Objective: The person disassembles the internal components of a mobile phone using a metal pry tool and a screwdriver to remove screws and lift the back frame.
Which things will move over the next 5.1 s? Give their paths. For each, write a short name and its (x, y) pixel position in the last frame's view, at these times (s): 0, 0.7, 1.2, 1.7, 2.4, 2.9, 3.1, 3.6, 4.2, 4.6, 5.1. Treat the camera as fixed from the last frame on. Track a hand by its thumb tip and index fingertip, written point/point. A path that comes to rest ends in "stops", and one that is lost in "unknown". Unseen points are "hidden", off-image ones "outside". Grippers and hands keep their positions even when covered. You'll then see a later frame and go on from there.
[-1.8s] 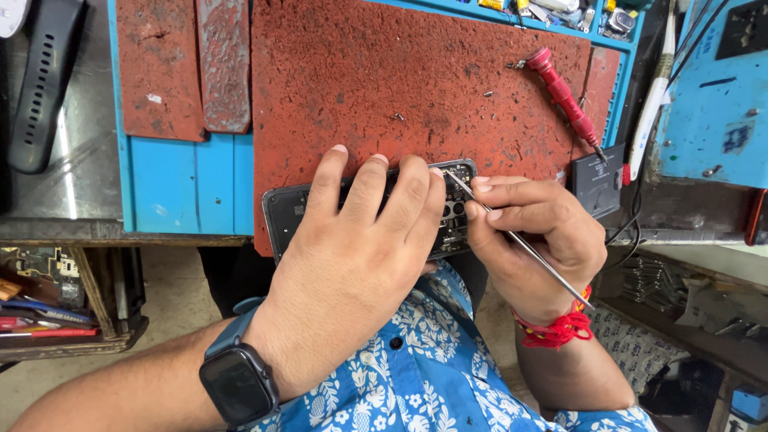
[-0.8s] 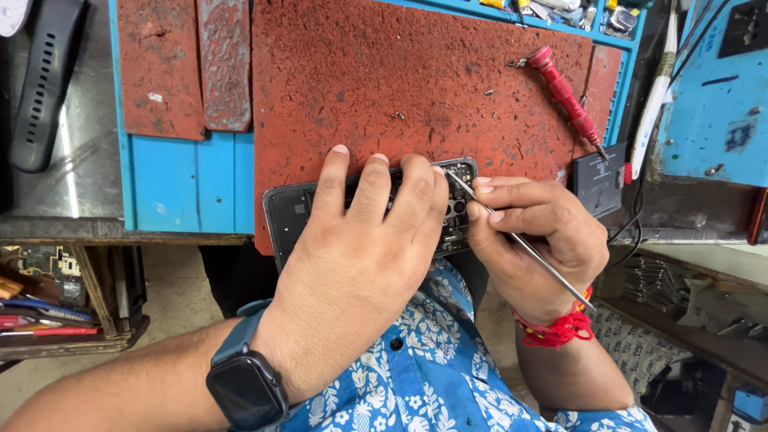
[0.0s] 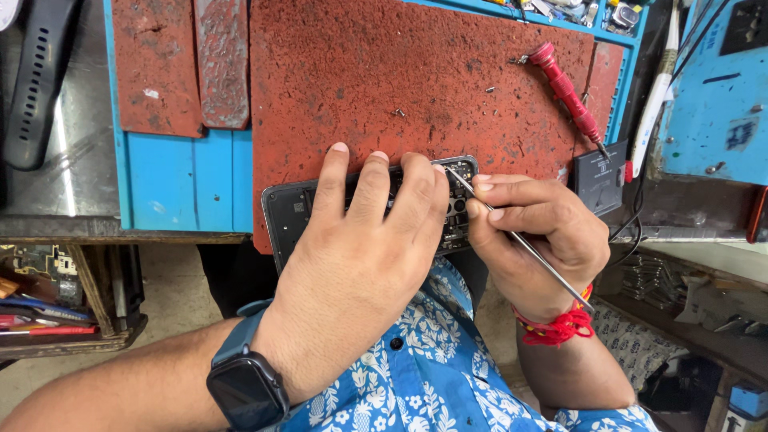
metal tweezers: (520, 239) (519, 241) (515, 241) (518, 240) (519, 239) (520, 240) (520, 240) (519, 239) (518, 239) (519, 239) (545, 239)
left hand: (418, 232)/(431, 168) (422, 230)/(429, 167) (420, 232)/(428, 166) (418, 235)/(428, 164) (418, 234)/(427, 164) (419, 234)/(428, 164) (419, 234)/(428, 164) (419, 233)/(429, 165) (421, 233)/(429, 167) (420, 232)/(426, 163) (426, 276)/(430, 168)
right hand: (470, 203)/(497, 220) (470, 205)/(498, 220) (467, 208)/(498, 222) (469, 208)/(497, 220) (469, 206)/(499, 219) (470, 205)/(501, 219) (469, 206)/(499, 218) (469, 206)/(500, 217) (469, 205)/(501, 217) (470, 205)/(499, 218) (500, 201)/(528, 211)

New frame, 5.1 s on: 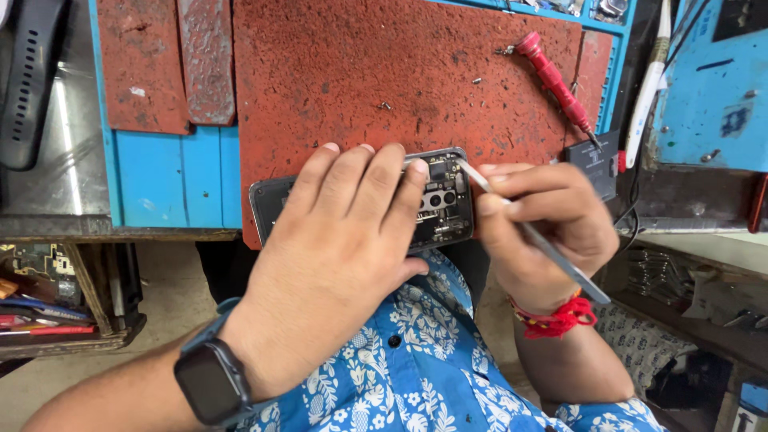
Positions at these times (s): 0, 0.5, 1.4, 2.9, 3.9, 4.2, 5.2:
opened black smartphone: (362, 211) (371, 243) (378, 359) (385, 359) (380, 347) stops
metal tweezers: (533, 233) (566, 272) (533, 313) (537, 314) (527, 313) (514, 325) (503, 318)
left hand: (415, 272)/(414, 164) (420, 273)/(432, 191) (431, 363)/(429, 330) (439, 365)/(426, 324) (433, 349)/(418, 321) (421, 335)/(407, 328) (427, 345)/(416, 317)
right hand: (487, 196)/(515, 205) (517, 219)/(532, 179) (465, 326)/(452, 304) (462, 334)/(458, 317) (459, 316)/(496, 273) (439, 305)/(457, 304) (438, 311)/(452, 311)

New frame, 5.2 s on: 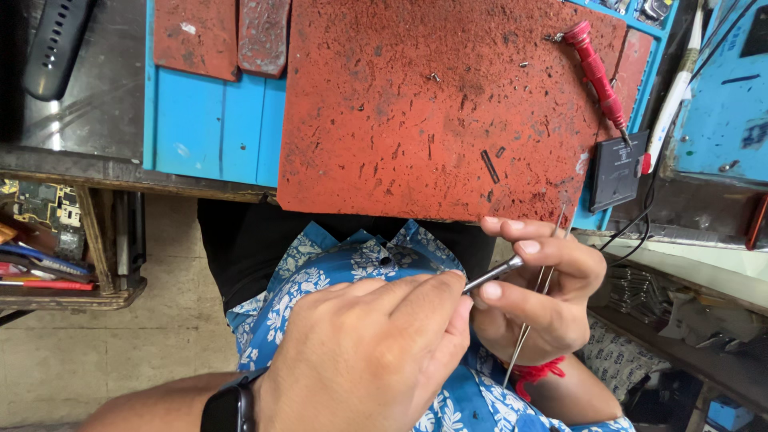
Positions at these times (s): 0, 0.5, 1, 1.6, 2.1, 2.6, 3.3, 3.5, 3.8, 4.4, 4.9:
opened black smartphone: (406, 319) (406, 318) (405, 319) (403, 315) (390, 300) (389, 198) (387, 171) (387, 170) (386, 164) (378, 159) (371, 149)
metal tweezers: (535, 296) (530, 296) (521, 301) (522, 296) (513, 285) (649, 275) (585, 276) (562, 298) (512, 289) (493, 262) (564, 263)
left hand: (461, 315)/(452, 287) (463, 319)/(452, 286) (463, 318)/(452, 288) (460, 308)/(448, 294) (456, 286)/(438, 284) (446, 167)/(429, 160) (408, 182)/(419, 152) (399, 246)/(405, 184) (413, 249)/(431, 185) (424, 230)/(438, 165) (419, 223)/(426, 160)
right hand: (467, 287)/(482, 287) (464, 289)/(485, 286) (461, 296)/(481, 286) (467, 293)/(478, 282) (446, 274)/(465, 272) (698, 284)/(640, 221) (558, 236)/(579, 243) (530, 234)/(533, 239) (463, 243)/(473, 232) (458, 225)/(450, 212) (523, 213)/(506, 195)

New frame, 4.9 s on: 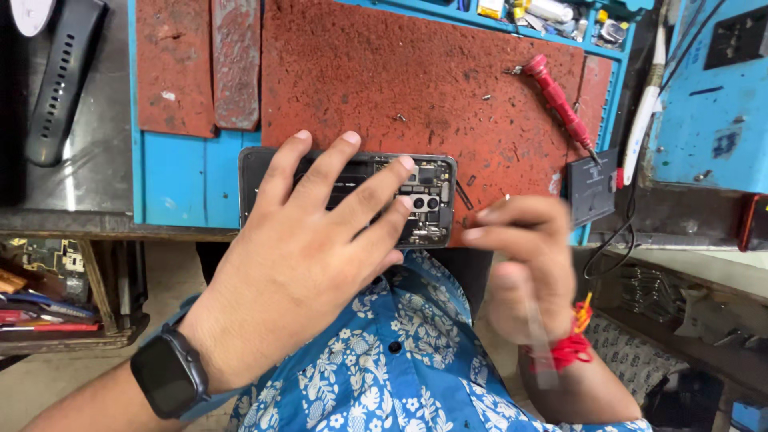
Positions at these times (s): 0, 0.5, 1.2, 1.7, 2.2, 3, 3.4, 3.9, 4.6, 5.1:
metal tweezers: (532, 300) (531, 227) (516, 229) (517, 228) (517, 230) (515, 231) (514, 230) (511, 229) (509, 225) (499, 226)
left hand: (397, 263)/(400, 205) (380, 255)/(406, 202) (385, 250)/(406, 208) (391, 252)/(404, 210) stops
right hand: (492, 253)/(477, 234) (474, 197)/(501, 201) (461, 202)/(488, 204) (462, 200)/(490, 206) (461, 201)/(488, 205) (460, 202)/(489, 206) (459, 201)/(490, 205) (456, 200)/(488, 204) (455, 198)/(487, 205) (448, 200)/(480, 204)

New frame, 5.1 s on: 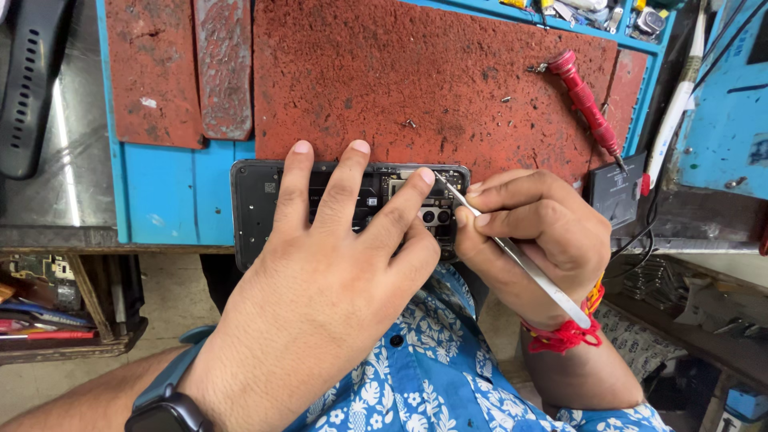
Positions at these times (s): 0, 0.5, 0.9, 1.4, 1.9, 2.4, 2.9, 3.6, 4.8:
opened black smartphone: (350, 212) (353, 212) (356, 231) (382, 272) (394, 293) (394, 296) (396, 296) (373, 230) (368, 230)
metal tweezers: (510, 247) (572, 241) (587, 251) (573, 287) (588, 297) (590, 300) (591, 306) (545, 283) (517, 278)
left hand: (399, 276)/(411, 227) (385, 268)/(404, 226) (391, 273)/(418, 235) (440, 300)/(433, 279) (452, 329)/(432, 315) (454, 334)/(434, 318) (445, 331)/(435, 319) (418, 298)/(436, 209) (413, 301)/(436, 195)
right hand: (455, 216)/(490, 223) (535, 199)/(553, 203) (555, 195)/(551, 179) (481, 261)/(484, 220) (509, 287)/(507, 266) (491, 286)/(501, 264) (514, 292)/(502, 273) (496, 241)/(521, 251) (464, 234)/(493, 243)

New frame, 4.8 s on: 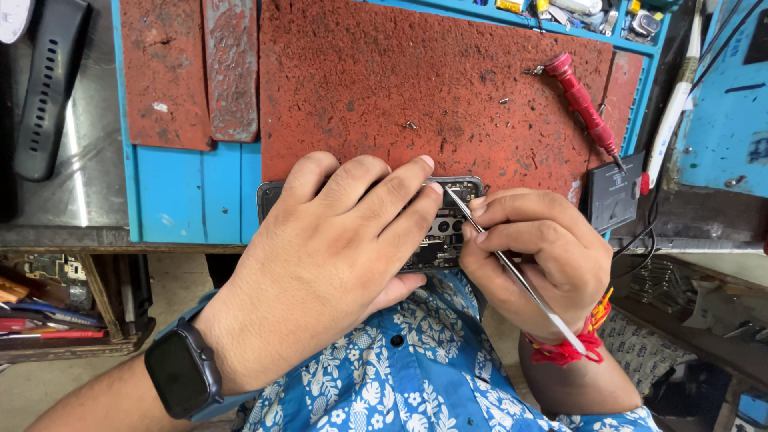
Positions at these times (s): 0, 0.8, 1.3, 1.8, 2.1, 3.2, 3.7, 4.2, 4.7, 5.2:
metal tweezers: (515, 270) (558, 246) (560, 238) (580, 239) (550, 255) (557, 231) stops
right hand: (463, 229)/(490, 236) (485, 231)/(495, 216) (484, 227)/(491, 215) (493, 216)/(499, 207) (506, 190)/(494, 181) (485, 206)/(515, 213) stops

